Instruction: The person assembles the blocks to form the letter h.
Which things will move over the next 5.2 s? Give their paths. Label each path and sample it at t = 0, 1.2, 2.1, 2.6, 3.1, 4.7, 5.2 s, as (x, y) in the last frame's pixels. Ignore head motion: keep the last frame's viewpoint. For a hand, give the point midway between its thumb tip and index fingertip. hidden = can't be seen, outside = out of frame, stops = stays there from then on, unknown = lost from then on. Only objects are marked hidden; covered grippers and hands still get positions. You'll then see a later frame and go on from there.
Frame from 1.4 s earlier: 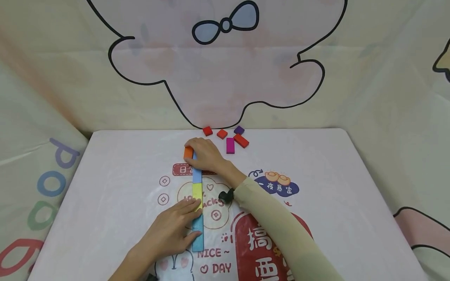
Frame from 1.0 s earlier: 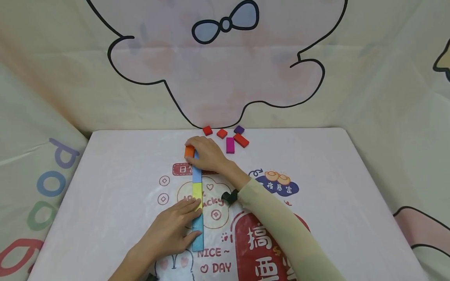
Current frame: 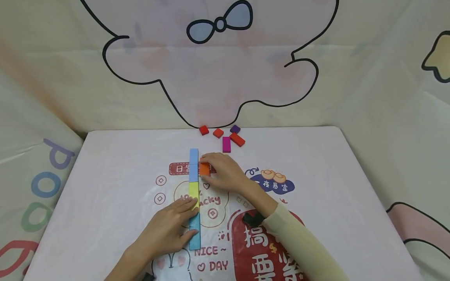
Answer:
orange rectangular block: (204, 169) (234, 207) (251, 227) (256, 228) (254, 229) stops
right hand: (203, 170) (233, 208) (249, 229) (252, 231) (253, 232) (252, 235) (252, 236)

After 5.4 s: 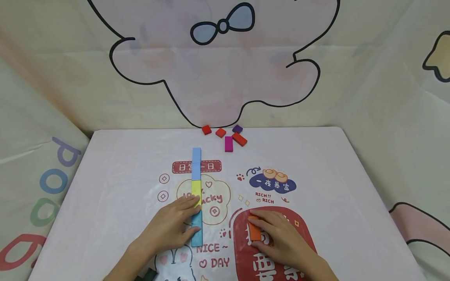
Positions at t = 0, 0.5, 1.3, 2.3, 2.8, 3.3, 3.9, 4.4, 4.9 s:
right hand: (252, 235) (253, 234) (254, 214) (241, 175) (235, 163) (232, 153) (229, 148) stops

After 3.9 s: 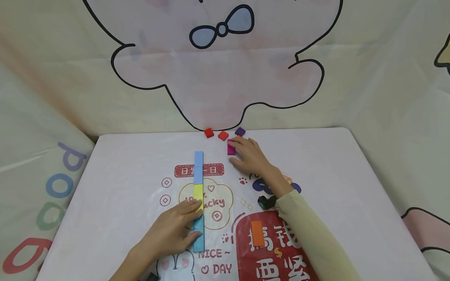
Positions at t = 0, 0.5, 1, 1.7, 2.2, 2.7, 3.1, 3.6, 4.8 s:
magenta rectangular block: (231, 148) (231, 148) (231, 148) (230, 151) (231, 153) (231, 158) (232, 164) (241, 178) (253, 204)
right hand: (231, 151) (231, 151) (231, 151) (230, 152) (231, 154) (232, 160) (233, 165) (242, 181) (254, 209)

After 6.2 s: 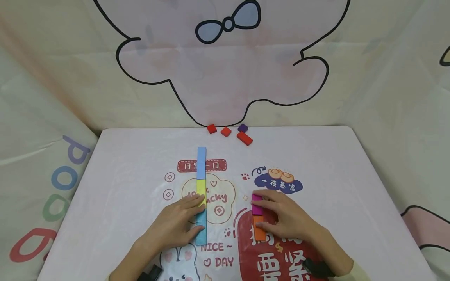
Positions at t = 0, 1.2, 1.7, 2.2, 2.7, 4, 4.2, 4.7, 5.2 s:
right hand: (257, 217) (257, 226) stops

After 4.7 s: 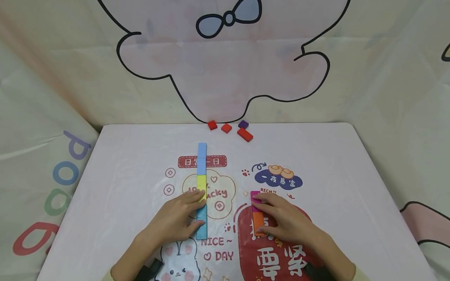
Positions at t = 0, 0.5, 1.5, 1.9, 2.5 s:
left hand: (208, 213) (208, 213) (215, 196) (228, 172) unknown

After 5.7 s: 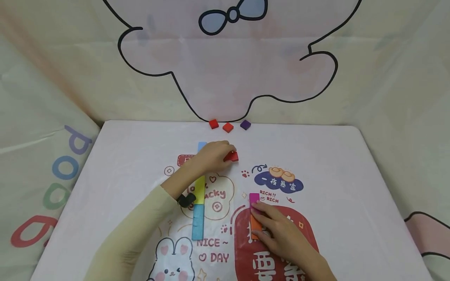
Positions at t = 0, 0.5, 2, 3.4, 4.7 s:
long red rectangular block: (232, 156) (228, 166) (220, 178) stops
left hand: (238, 158) (234, 168) (228, 180) (225, 183) (224, 183)

